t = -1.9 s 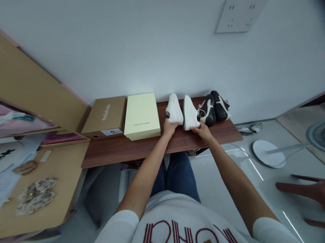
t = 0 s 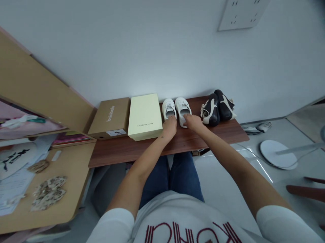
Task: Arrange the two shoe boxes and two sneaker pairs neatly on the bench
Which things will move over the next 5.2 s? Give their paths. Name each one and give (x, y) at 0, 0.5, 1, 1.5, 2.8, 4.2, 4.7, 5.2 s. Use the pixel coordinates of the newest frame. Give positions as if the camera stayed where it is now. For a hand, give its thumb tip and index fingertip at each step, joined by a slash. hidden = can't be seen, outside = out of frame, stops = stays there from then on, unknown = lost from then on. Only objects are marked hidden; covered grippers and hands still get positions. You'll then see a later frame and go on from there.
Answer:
brown cardboard shoe box: (110, 118) (110, 118) (110, 118) (110, 118) (110, 118) (110, 118) (110, 118) (101, 120)
black sneaker with cream stripe: (210, 110) (210, 110) (210, 109) (207, 107) (200, 105) (196, 109) stops
black sneaker with cream stripe: (224, 105) (224, 105) (224, 105) (224, 104) (214, 103) (209, 108) stops
left hand: (172, 124)/(174, 120) (183, 123)/(181, 113) (210, 124)/(203, 116) (213, 123)/(210, 121) (208, 116)/(207, 115) (150, 176)/(153, 174) (94, 135)/(100, 135) (97, 125)/(63, 123)
right hand: (184, 125)/(185, 120) (192, 118)/(192, 114) (226, 121)/(231, 115) (220, 119)/(226, 116) (217, 119)/(216, 112) (167, 185)/(164, 181) (111, 131)/(120, 120) (116, 146)/(124, 137)

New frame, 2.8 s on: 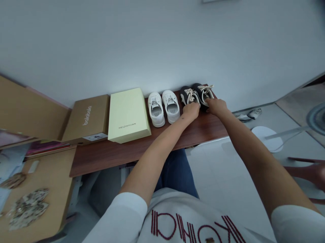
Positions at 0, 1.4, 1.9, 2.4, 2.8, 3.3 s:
brown cardboard shoe box: (87, 119) (87, 119) (86, 121) (73, 125) (77, 126) (84, 123)
black sneaker with cream stripe: (189, 98) (183, 104) stops
black sneaker with cream stripe: (204, 95) (196, 103) stops
left hand: (197, 111)/(197, 108) (139, 179)/(143, 176) (70, 142)/(80, 140) (68, 132)/(20, 135) (102, 143)/(102, 132) (117, 136)/(118, 130)
right hand: (207, 112)/(206, 104) (158, 185)/(156, 180) (87, 138)/(98, 123) (96, 154)/(107, 141) (131, 173)/(135, 167) (146, 124)/(146, 124)

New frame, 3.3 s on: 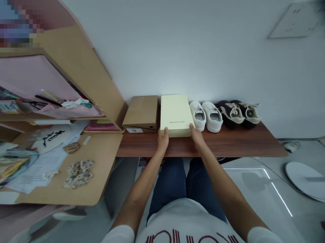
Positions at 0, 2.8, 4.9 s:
left hand: (165, 129)/(163, 125) (161, 129)/(152, 128) unknown
right hand: (192, 124)/(188, 125) (209, 127)/(209, 120) (149, 117)/(158, 114)

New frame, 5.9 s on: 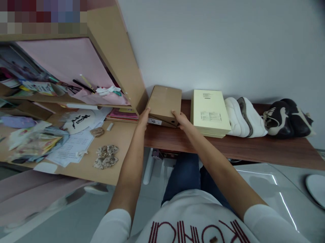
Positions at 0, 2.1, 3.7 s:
left hand: (149, 107)/(150, 108) (154, 119)/(157, 119) (149, 113)/(145, 109)
right hand: (172, 111)/(173, 112) (172, 109)/(180, 98) (173, 114)/(175, 112)

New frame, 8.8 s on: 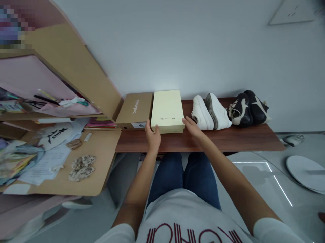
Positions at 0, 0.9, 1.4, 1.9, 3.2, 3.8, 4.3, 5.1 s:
white sneaker: (202, 113) (201, 112) (198, 111) (195, 110) (190, 108) (191, 110) stops
white sneaker: (218, 112) (217, 111) (216, 109) (211, 108) (205, 108) stops
black sneaker with cream stripe: (240, 111) (240, 111) (240, 111) (240, 111) (240, 111) (240, 111) (242, 107) (233, 106)
black sneaker with cream stripe: (257, 107) (257, 107) (257, 107) (257, 107) (257, 107) (257, 107) (256, 107) (248, 105)
left hand: (158, 124)/(149, 118) (201, 128)/(195, 122) unknown
right hand: (182, 118)/(182, 116) (223, 124)/(226, 121) (218, 121)/(223, 120) (210, 120)/(212, 116) (205, 121)/(205, 117) (238, 116)/(237, 114) (253, 122)/(260, 118) (248, 122)/(248, 114)

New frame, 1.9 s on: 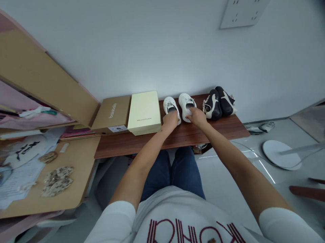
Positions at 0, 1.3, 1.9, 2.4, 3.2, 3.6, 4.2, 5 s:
black sneaker with cream stripe: (212, 105) (212, 105) (212, 105) (213, 103) (205, 103) (202, 102) (203, 102) (202, 105)
black sneaker with cream stripe: (226, 102) (226, 102) (226, 102) (226, 101) (219, 100) (217, 101) (215, 101) (215, 104)
left hand: (178, 120)/(176, 117) (174, 121)/(173, 118) (198, 119)/(197, 112) (214, 118)/(210, 115) (211, 115)/(210, 112) (210, 113)/(209, 111) (211, 113)/(211, 111) (185, 133)/(184, 134)
right hand: (187, 117)/(188, 114) (182, 119)/(182, 116) (209, 112)/(208, 109) (225, 116)/(230, 111) (220, 116)/(220, 109) (221, 116)/(219, 110) (218, 115)/(216, 109) (198, 125)/(195, 123)

